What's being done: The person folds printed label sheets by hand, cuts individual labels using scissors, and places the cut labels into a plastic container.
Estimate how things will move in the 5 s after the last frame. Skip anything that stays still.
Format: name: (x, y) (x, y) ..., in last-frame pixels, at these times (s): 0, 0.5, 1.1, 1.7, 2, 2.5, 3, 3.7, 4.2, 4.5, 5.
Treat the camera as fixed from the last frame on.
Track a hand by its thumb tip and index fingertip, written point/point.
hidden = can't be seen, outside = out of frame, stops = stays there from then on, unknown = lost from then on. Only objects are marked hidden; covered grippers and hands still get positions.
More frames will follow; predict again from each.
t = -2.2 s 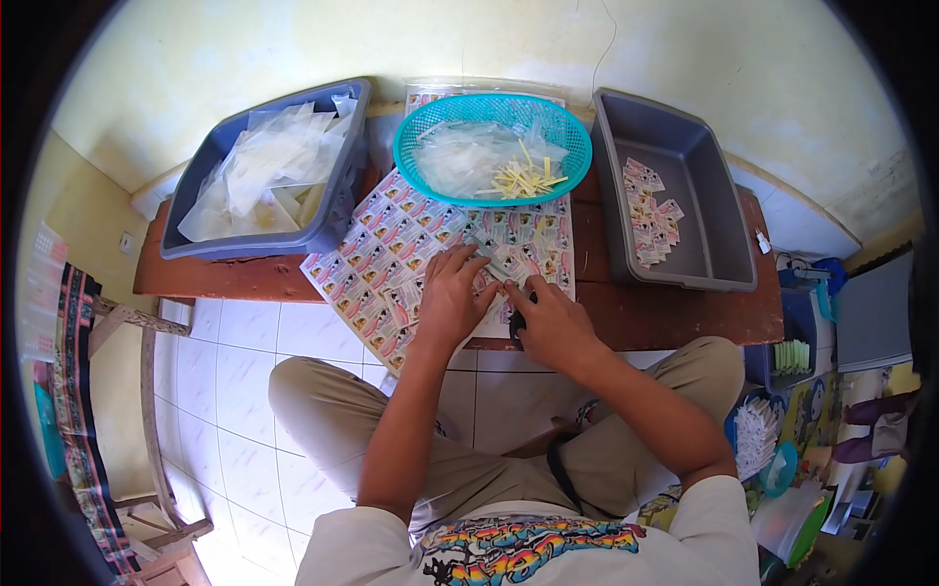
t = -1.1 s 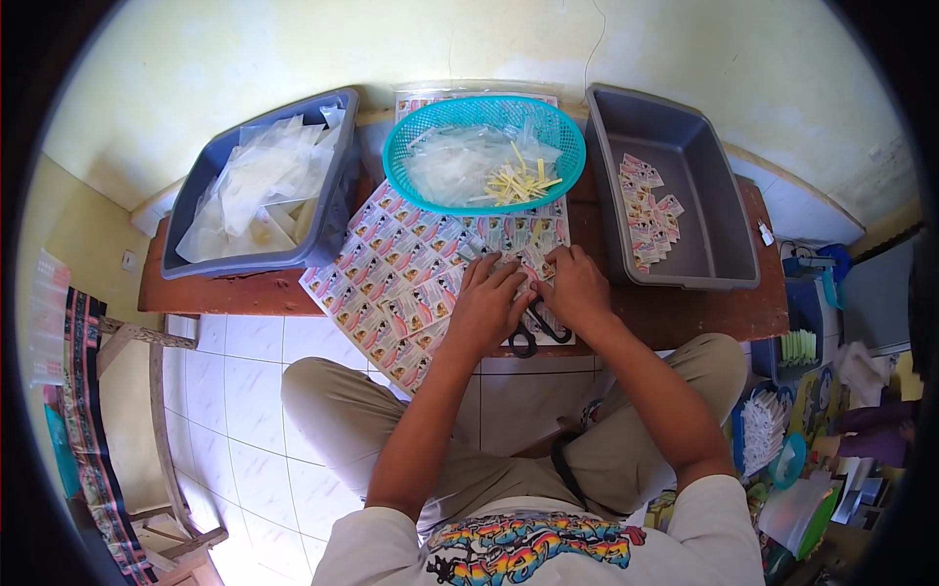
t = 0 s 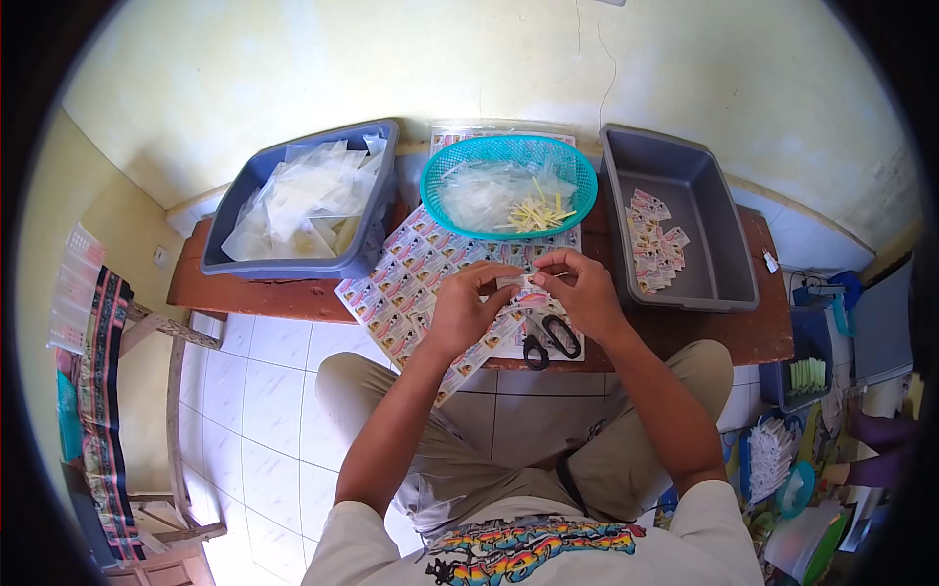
black-handled scissors: (534, 318) (534, 318) (534, 318) (527, 325) (530, 323) (549, 319) (553, 330) stops
small pink printed label: (525, 280) (514, 291) (507, 299) (503, 298) (502, 295) (497, 286) (508, 280) stops
left hand: (515, 291)/(519, 273) (503, 304)/(504, 286) (490, 303)/(491, 288) (483, 301)/(485, 288) (486, 299)/(485, 285) (484, 293)/(481, 276) (494, 288)/(494, 270) stops
right hand: (535, 278)/(538, 265) (525, 289)/(528, 275) (536, 319)/(541, 291) (541, 347)/(533, 306) (545, 347)/(537, 307) (544, 363)/(551, 304) (549, 368)/(549, 308) (544, 366)/(547, 306) stops

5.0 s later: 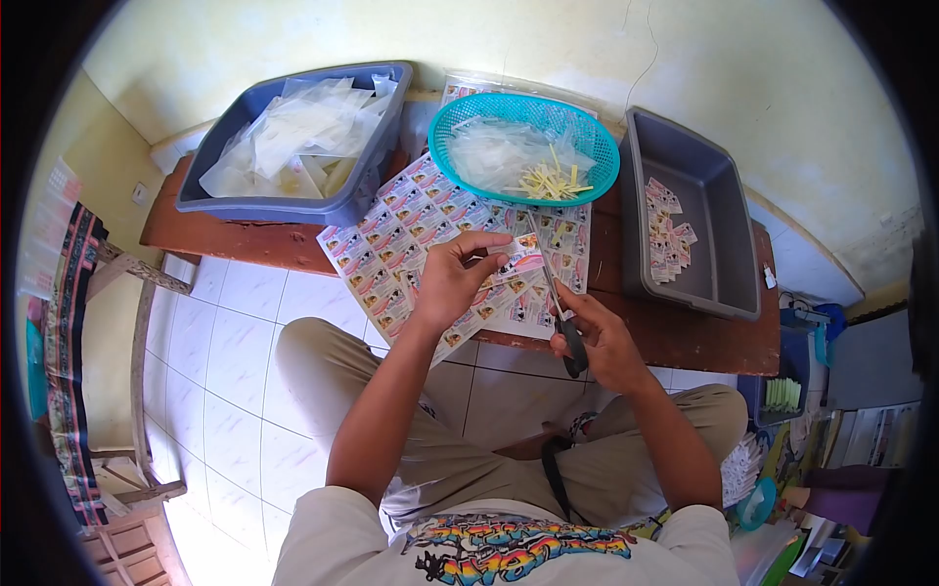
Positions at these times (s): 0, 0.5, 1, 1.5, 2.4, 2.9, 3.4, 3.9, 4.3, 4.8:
black-handled scissors: (558, 306) (556, 306) (557, 306) (560, 302) (559, 281) (563, 301) (563, 301) (563, 301) (566, 289) (563, 285)
small pink printed label: (521, 255) (521, 255) (521, 255) (521, 255) (523, 247) (533, 243) (531, 244) (532, 245) (523, 241) (526, 234)
left hand: (504, 259)/(508, 240) (504, 259)/(508, 240) (504, 259)/(508, 240) (503, 260)/(508, 240) (506, 253)/(506, 236) (519, 254)/(512, 241) (519, 264)/(522, 250) (521, 263)/(522, 248) (515, 260)/(513, 244) (519, 247)/(520, 234)
right hand: (547, 344)/(555, 281) (548, 345)/(554, 282) (547, 345)/(554, 283) (548, 341)/(556, 280) (575, 313)/(564, 280) (544, 252)/(547, 238) (542, 243)/(542, 226) (558, 273)/(561, 248) (572, 329)/(574, 285) (568, 326)/(573, 277)

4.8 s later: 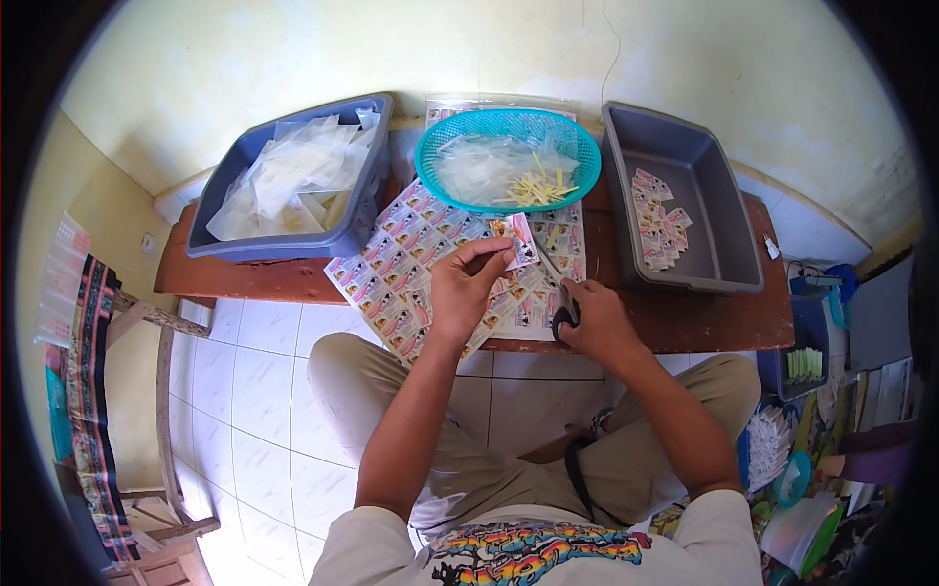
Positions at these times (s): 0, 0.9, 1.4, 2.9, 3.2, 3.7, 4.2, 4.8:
right hand: (571, 324)/(570, 277) (551, 346)/(552, 275) (545, 342)/(546, 272) stops

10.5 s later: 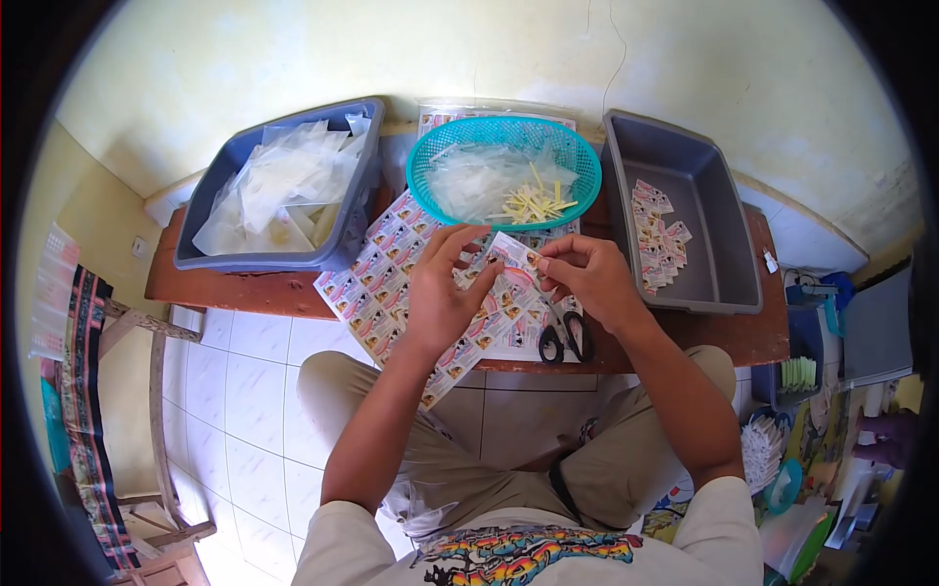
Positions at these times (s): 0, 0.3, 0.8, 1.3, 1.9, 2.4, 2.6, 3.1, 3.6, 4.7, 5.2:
black-handled scissors: (555, 311) (555, 311) (555, 311) (555, 311) (555, 311) (550, 312) (551, 308) (547, 308) (556, 321) (538, 325) (538, 325)
small pink printed label: (515, 261) (505, 260) (509, 268) (512, 261) (514, 266) (498, 272) (504, 272) (500, 272) (490, 257) (499, 257) (499, 257)
left hand: (499, 267)/(492, 230) (497, 271)/(489, 232) (501, 276)/(502, 240) (501, 279)/(500, 251) (505, 291)/(504, 261) (491, 292)/(484, 262) (496, 293)/(489, 263) (492, 291)/(485, 260) (484, 280)/(476, 249) (493, 279)/(485, 246) (492, 280)/(486, 247)
right hand: (541, 263)/(539, 261) (533, 269)/(531, 263) (533, 276)/(533, 267) (532, 272)/(532, 259) (534, 278)/(533, 265) (554, 336)/(558, 302) (556, 351)/(560, 308) (554, 347)/(551, 306) (543, 374)/(555, 300) (529, 364)/(532, 295) (527, 366)/(533, 292)

